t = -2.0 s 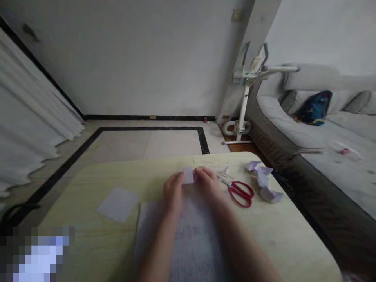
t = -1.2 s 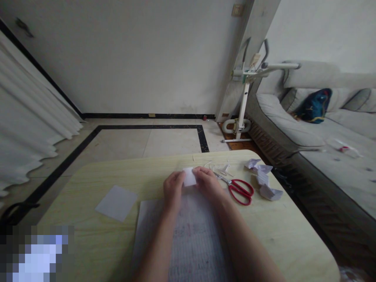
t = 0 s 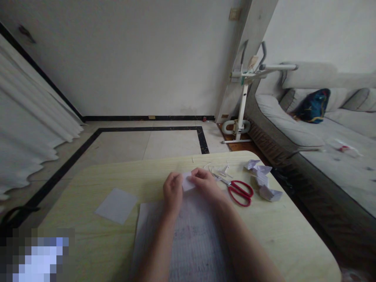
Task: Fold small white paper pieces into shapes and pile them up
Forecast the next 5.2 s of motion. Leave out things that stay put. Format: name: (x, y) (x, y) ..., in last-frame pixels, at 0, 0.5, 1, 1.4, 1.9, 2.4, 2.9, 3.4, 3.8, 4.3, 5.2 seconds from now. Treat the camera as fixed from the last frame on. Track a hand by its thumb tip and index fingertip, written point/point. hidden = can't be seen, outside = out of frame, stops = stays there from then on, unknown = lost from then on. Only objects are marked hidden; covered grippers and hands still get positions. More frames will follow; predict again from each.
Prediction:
small folded white paper: (187, 181) (191, 175) (188, 179) (190, 177) (186, 175) (184, 174) (184, 172) (185, 172) (189, 175) (191, 178) (189, 176)
left hand: (181, 176)/(183, 182) (187, 174)/(188, 175) (183, 173)/(185, 177) (186, 173)/(187, 174) (181, 173)/(183, 175) (179, 173)/(183, 176) (179, 173)/(183, 172) (187, 172)/(189, 171) (187, 173)/(186, 168) (189, 175)/(190, 173) (194, 176)/(192, 173)
right hand: (189, 177)/(193, 179) (194, 172)/(196, 173) (190, 175)/(193, 178) (192, 172)/(192, 169) (190, 175)/(187, 166) (190, 176)/(184, 167) (187, 177)/(184, 177) (192, 178)/(185, 179) (194, 173)/(191, 167) (192, 173)/(191, 175) (193, 171)/(191, 173)

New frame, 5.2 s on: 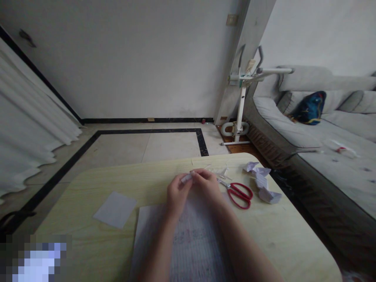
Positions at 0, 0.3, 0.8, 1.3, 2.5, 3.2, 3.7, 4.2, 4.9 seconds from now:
left hand: (194, 178)/(192, 175) (191, 178)/(191, 176) (190, 177)/(191, 177) (189, 178)/(191, 177) (186, 177)/(189, 181) (190, 177)/(191, 181) (192, 179)/(193, 180) (189, 178)/(190, 185) (186, 177)/(188, 181)
right hand: (192, 173)/(191, 175) (192, 174)/(190, 176) (192, 174)/(193, 176) (192, 174)/(194, 177) (192, 176)/(193, 177) (192, 175)/(193, 180) (195, 174)/(197, 181) (192, 175)/(192, 180) (191, 176)/(190, 179)

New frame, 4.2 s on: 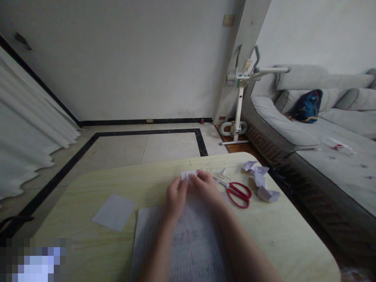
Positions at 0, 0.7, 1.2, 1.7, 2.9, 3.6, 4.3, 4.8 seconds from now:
left hand: (188, 179)/(190, 185) (185, 178)/(187, 182) (189, 181)/(188, 175) (191, 182)/(193, 177) (186, 179)/(187, 182) (184, 180)/(187, 178) stops

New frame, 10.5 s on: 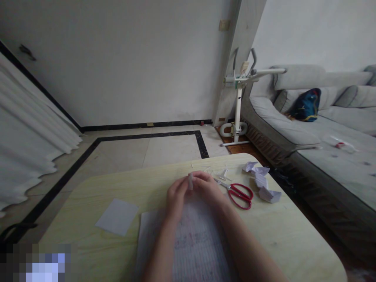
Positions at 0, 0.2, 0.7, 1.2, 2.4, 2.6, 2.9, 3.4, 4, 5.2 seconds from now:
left hand: (189, 180)/(192, 177) (191, 180)/(192, 175) (190, 182)/(190, 179) (190, 182)/(188, 180) (186, 180)/(186, 180) (185, 179)/(186, 179) (183, 179)/(184, 180) (183, 179)/(183, 180) (184, 180)/(184, 181) (186, 180)/(188, 182)

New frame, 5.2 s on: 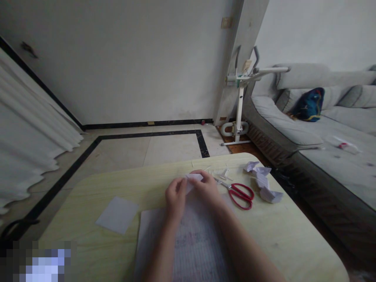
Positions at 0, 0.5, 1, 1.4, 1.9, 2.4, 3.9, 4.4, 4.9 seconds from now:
left hand: (186, 179)/(188, 181) (190, 180)/(191, 181) (191, 181)/(193, 181) (194, 184)/(195, 186) (193, 183)/(194, 186) (190, 180)/(191, 181) (196, 184)/(196, 185) (192, 182)/(193, 187) (190, 180)/(191, 182)
right hand: (190, 179)/(190, 177) (194, 176)/(193, 176) (196, 173)/(195, 173) (199, 170)/(198, 170) (198, 171)/(197, 172) (193, 177)/(192, 176) (194, 177)/(195, 179) (193, 177)/(192, 178) (192, 177)/(191, 174)

